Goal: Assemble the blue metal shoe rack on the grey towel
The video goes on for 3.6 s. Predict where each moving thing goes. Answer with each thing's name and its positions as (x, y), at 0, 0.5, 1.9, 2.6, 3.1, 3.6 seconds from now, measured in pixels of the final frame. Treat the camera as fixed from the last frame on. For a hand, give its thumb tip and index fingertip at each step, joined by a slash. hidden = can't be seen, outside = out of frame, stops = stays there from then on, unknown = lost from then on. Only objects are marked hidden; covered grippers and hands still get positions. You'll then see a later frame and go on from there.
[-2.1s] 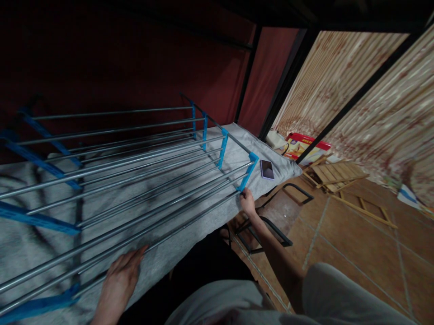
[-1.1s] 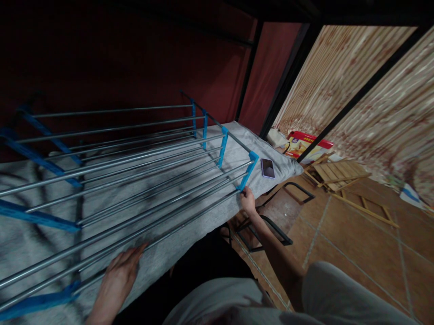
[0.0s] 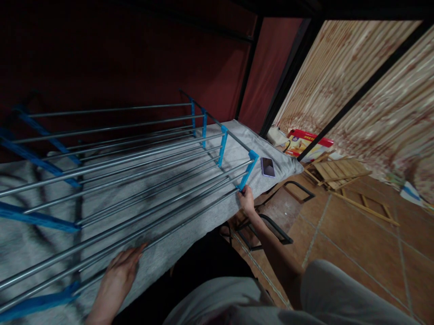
blue metal shoe rack: (159, 173) (159, 173) (161, 174) (167, 175) (148, 175) (159, 173)
left hand: (137, 259)/(148, 246) (138, 259)/(148, 245) (138, 257)/(149, 245) (140, 266)/(153, 244) (134, 248)/(137, 241) (128, 243)/(135, 236)

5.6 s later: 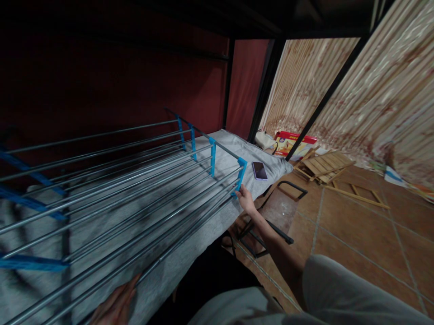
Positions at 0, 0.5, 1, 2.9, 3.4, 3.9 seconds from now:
blue metal shoe rack: (156, 191) (157, 192) (157, 192) (144, 199) (147, 199) (149, 196)
right hand: (236, 193)/(235, 190) (236, 193)/(234, 189) (236, 193)/(234, 188) (206, 233)/(196, 232) outside outside

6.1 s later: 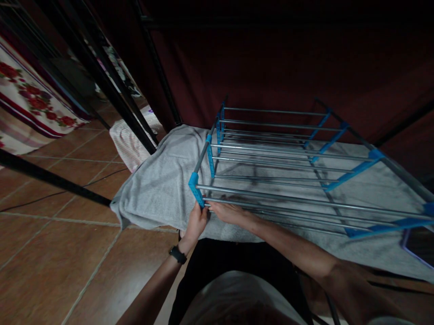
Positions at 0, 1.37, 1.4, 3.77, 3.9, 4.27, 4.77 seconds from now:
blue metal shoe rack: (268, 166) (273, 168) (273, 167) (285, 168) (286, 168) (286, 168) (271, 168)
right hand: (210, 209)/(203, 204) (208, 210)/(206, 206) (209, 211)/(205, 206) (271, 215)/(266, 213) (271, 215)/(266, 213) (271, 215)/(267, 213) (275, 217)/(267, 215)

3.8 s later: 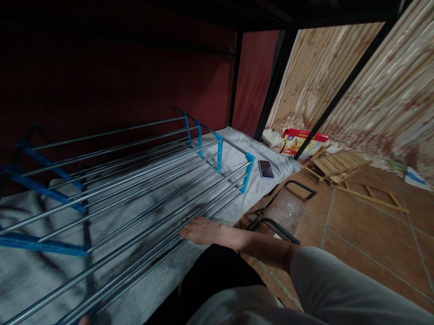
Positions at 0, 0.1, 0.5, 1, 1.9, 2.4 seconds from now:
blue metal shoe rack: (164, 188) (164, 188) (164, 187) (150, 196) (154, 191) (119, 202)
right hand: (187, 235)/(183, 236) (186, 235)/(183, 237) (186, 235)/(183, 237) (191, 233)/(185, 237) (196, 234)/(185, 236) (158, 202)/(150, 211)

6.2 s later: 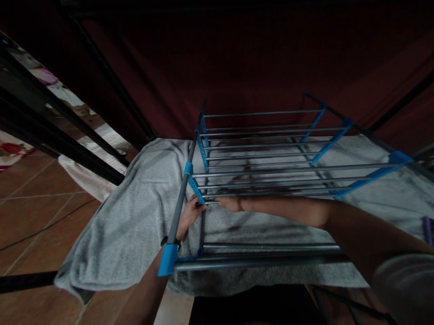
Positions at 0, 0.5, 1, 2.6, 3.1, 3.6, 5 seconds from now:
blue metal shoe rack: (261, 179) (261, 179) (269, 180) (294, 172) (275, 167) (275, 168) (270, 169)
left hand: (207, 206)/(207, 201) (207, 206)/(207, 202) (206, 206)/(206, 202) (293, 215)/(298, 210) (316, 206)/(322, 202) (316, 196)/(322, 190) (317, 199)/(324, 195)

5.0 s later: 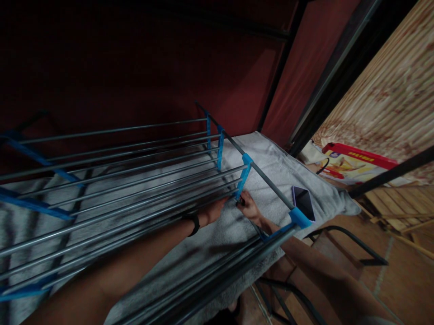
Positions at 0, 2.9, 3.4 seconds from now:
blue metal shoe rack: (168, 194) (156, 204) (156, 205)
right hand: (239, 205)/(239, 203) (265, 239)/(265, 242) (241, 272)/(233, 259)

